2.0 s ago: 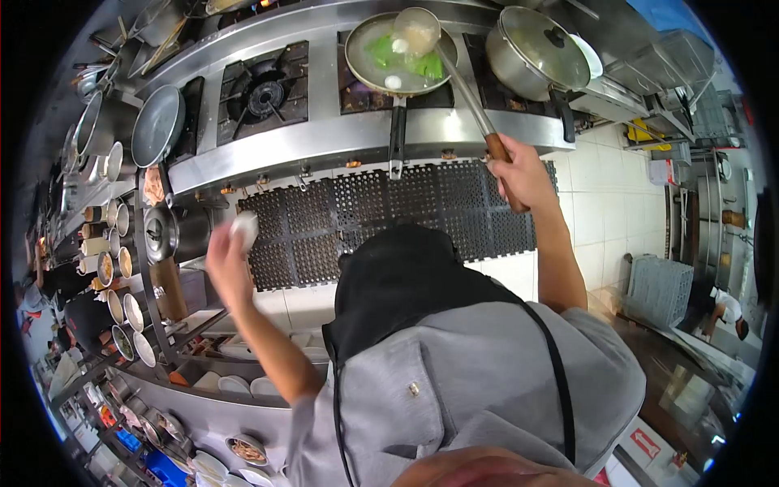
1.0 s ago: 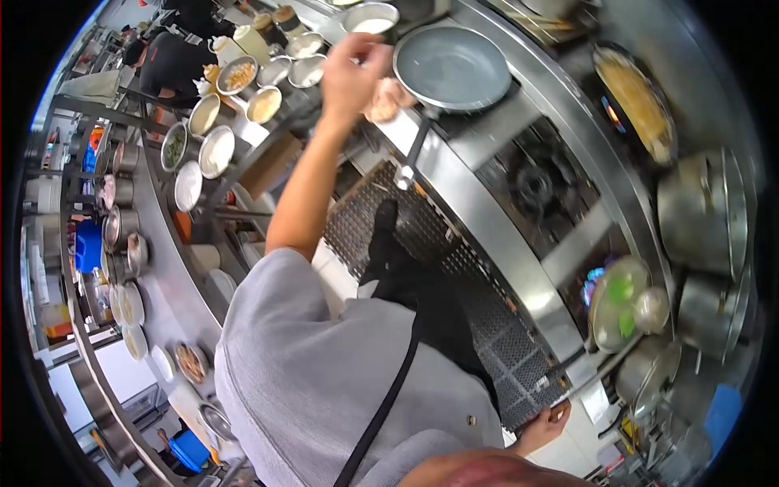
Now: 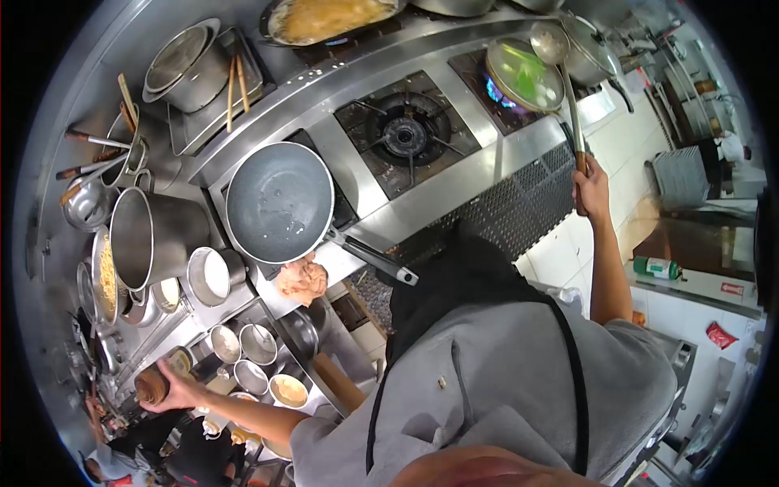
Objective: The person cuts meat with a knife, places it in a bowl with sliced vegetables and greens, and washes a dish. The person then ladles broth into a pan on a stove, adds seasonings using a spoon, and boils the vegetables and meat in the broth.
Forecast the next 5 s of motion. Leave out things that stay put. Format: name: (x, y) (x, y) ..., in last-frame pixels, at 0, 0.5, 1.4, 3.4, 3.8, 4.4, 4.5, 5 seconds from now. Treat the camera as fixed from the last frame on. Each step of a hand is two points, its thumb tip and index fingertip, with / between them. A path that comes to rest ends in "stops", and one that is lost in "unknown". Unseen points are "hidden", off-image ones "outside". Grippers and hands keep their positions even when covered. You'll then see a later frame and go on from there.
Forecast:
long metal ladle with wooden handle: (572, 112) (601, 131) (612, 134) (597, 126) (577, 118) (565, 119) (571, 117) (600, 109)
dark sauce bottle with yellow label: (166, 375) (435, 145) (516, 78) (195, 362) (191, 370) (196, 373) stops
left hand: (159, 359)/(146, 380) (442, 144)/(409, 112) (524, 86)/(515, 67) (176, 352)/(178, 361) (180, 368)/(177, 362) (192, 382)/(185, 376) (192, 382)/(185, 376) (199, 352)/(202, 368)
right hand: (575, 173)/(579, 153) (608, 179)/(605, 160) (622, 173)/(613, 160) (606, 147)/(604, 149) (577, 153)/(578, 154) (584, 132)/(579, 135) (594, 123)/(586, 127) (623, 116)/(618, 123)

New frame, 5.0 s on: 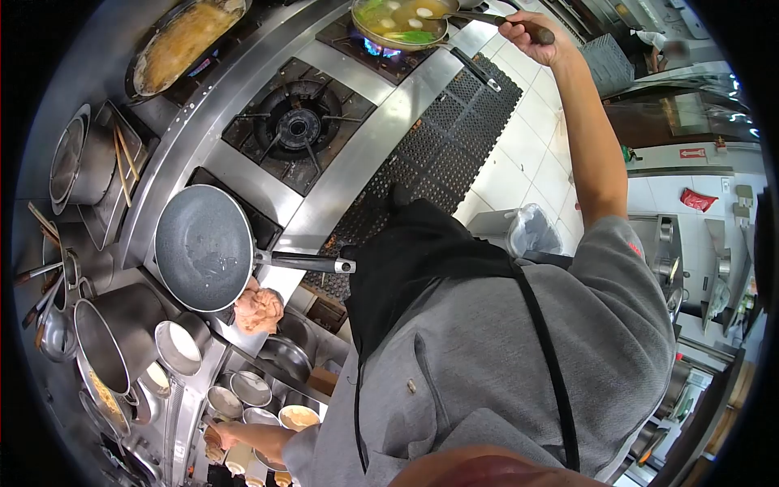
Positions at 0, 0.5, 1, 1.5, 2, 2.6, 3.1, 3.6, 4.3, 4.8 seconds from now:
long metal ladle with wooden handle: (482, 18) (483, 22) (442, 40) (498, 16) (533, 12) (488, 39) (504, 26) (516, 17) (455, 39) (448, 52)
left hand: (207, 420)/(217, 433) (207, 414)/(219, 430) (219, 414)/(230, 431) (236, 409)/(235, 430) (319, 349)/(300, 376) (417, 248)/(407, 255) (424, 285)/(425, 294) (397, 265)/(395, 267) (389, 248)/(391, 253) (450, 197)/(449, 201)
right hand: (510, 16)/(507, 24) (497, 42)/(501, 45) (462, 54)/(466, 56) (520, 8)/(516, 15) (559, 17)/(555, 22) (529, 64)/(513, 45) (543, 36)/(529, 34) (553, 41)/(538, 34) (511, 79)/(503, 58) (522, 73)/(514, 52)

